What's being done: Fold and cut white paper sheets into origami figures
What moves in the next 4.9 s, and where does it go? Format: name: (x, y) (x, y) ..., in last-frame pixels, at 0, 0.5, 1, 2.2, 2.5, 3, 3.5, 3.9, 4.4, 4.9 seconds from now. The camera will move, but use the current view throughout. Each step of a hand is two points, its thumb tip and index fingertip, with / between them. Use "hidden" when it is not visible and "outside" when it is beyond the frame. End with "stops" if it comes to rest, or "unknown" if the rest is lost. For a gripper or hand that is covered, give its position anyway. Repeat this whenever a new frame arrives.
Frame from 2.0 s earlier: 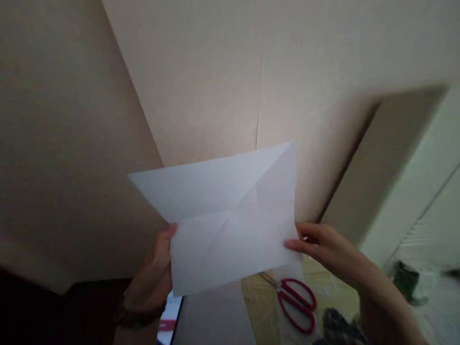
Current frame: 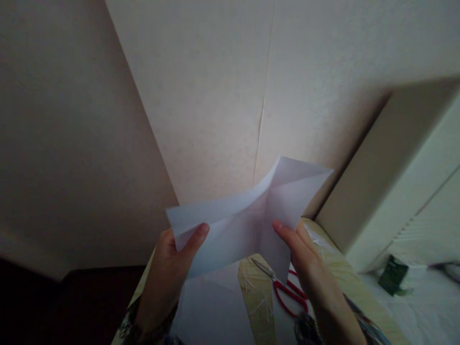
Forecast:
creased white paper sheet: (244, 222) (239, 233) (258, 287) (239, 254) (241, 249) (256, 261) (243, 256) (245, 253) (249, 260) (244, 259)
left hand: (216, 224)/(212, 231) (205, 224)/(199, 224) (200, 248)/(200, 254) (232, 239)/(231, 231) (236, 241)/(228, 223) (248, 244)/(241, 225) (237, 232)/(228, 220) (239, 237)/(227, 224) (236, 233)/(229, 227) (233, 231)/(226, 231)
right hand: (273, 218)/(263, 203) (281, 227)/(279, 237) unknown

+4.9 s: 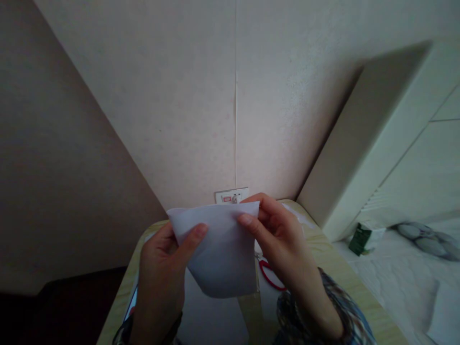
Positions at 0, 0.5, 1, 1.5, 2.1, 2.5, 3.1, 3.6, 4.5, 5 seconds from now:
creased white paper sheet: (219, 246) (215, 246) (213, 249) (212, 265) (211, 280) (210, 274) (212, 276) (206, 270) (210, 272) (228, 274)
left hand: (208, 220)/(202, 220) (206, 218)/(202, 219) (203, 217)/(201, 219) (193, 220)/(194, 221) (166, 222)/(184, 232) unknown
right hand: (235, 210)/(240, 221) (232, 215)/(246, 231) (230, 217)/(242, 233) (231, 217)/(242, 233) (228, 228)/(253, 247) (228, 224)/(247, 242) (232, 217)/(246, 239) (227, 221)/(241, 245) (229, 219)/(233, 231) (253, 201)/(258, 223)

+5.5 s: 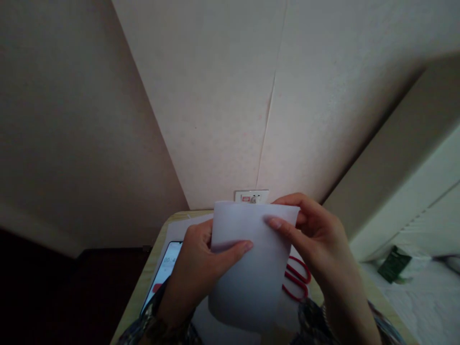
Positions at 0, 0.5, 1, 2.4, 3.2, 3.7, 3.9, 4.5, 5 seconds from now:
creased white paper sheet: (252, 264) (245, 256) (247, 255) (248, 257) (251, 257) (251, 266) (254, 266) (257, 272) (256, 270)
left hand: (251, 240)/(244, 237) (244, 233)/(239, 230) (244, 227)/(237, 224) (243, 230)/(236, 224) (239, 230)/(233, 221) (239, 235)/(235, 224) (240, 237)/(235, 222) (226, 230)/(230, 237) (227, 230)/(232, 232)
right hand: (265, 216)/(272, 218) (256, 225)/(253, 226) (255, 228)/(262, 245) (256, 228)/(260, 250) (259, 230)/(267, 251) (261, 231)/(269, 254) (261, 231)/(268, 253) (263, 230)/(270, 251) (263, 232)/(276, 256)

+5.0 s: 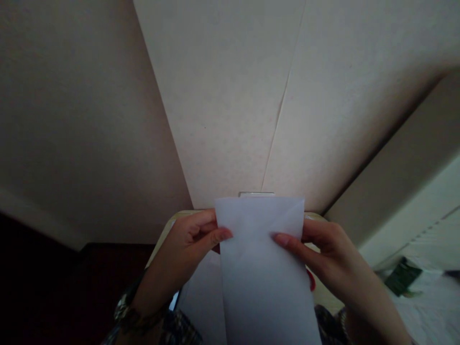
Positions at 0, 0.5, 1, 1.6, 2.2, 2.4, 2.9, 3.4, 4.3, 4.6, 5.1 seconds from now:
creased white paper sheet: (264, 272) (264, 276) (268, 272) (266, 275) (265, 276) (267, 271) (267, 262) (268, 265) (265, 255) (253, 242) (258, 272)
left hand: (235, 230)/(241, 231) (233, 232)/(237, 244) (228, 226)/(220, 253) (231, 224)/(230, 228) (222, 212)/(230, 214) (226, 215)/(228, 212) (236, 231)/(243, 229) (235, 229)/(242, 232) unknown
right hand: (273, 233)/(285, 259) (271, 241)/(284, 268) (273, 235)/(280, 257) (269, 234)/(274, 256) (269, 237)/(279, 262) (273, 229)/(281, 253) (277, 223)/(276, 237) (277, 221)/(283, 241) (293, 205)/(278, 222) (324, 214)/(288, 214) (275, 230)/(274, 249)

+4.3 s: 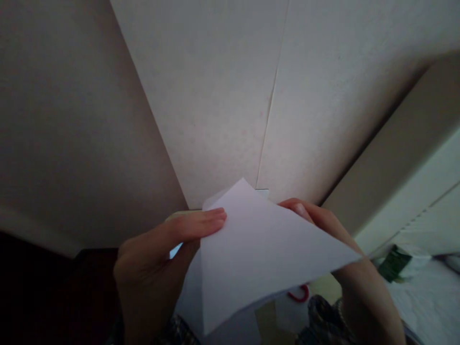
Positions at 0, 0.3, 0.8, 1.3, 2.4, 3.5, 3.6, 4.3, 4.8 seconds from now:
creased white paper sheet: (259, 254) (246, 242) (251, 272) (262, 277) (253, 256) (268, 258) (269, 258) (274, 245) (263, 236)
right hand: (285, 202)/(272, 220) (314, 210)/(280, 211) (267, 228)/(267, 248) (275, 227)/(278, 247) (271, 222)/(271, 236) (305, 209)/(308, 223) (310, 207)/(312, 221) (330, 201)/(333, 214) (311, 199)/(307, 200)

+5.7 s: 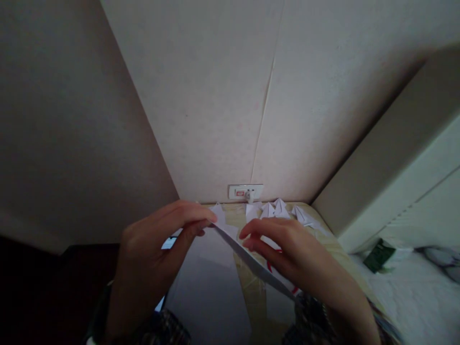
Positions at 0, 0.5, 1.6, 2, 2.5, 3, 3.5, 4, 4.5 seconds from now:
creased white paper sheet: (248, 257) (221, 273) (236, 254) (231, 251) (232, 255) (227, 259) (230, 263) (232, 256) (228, 266)
left hand: (203, 217)/(216, 225) (213, 235)/(202, 238) (221, 231)/(221, 228) (219, 223)/(215, 212) (217, 220)/(208, 209) (214, 215)/(215, 216) (223, 227)/(222, 232) (231, 232)/(218, 204) (230, 230)/(221, 219)
right hand: (245, 240)/(241, 244) (237, 240)/(234, 235) (268, 210)/(268, 227) (262, 215)/(264, 235) (253, 222)/(257, 238) (243, 229)/(250, 246) (251, 223)/(252, 237) (272, 213)/(274, 227) (254, 224)/(262, 209)

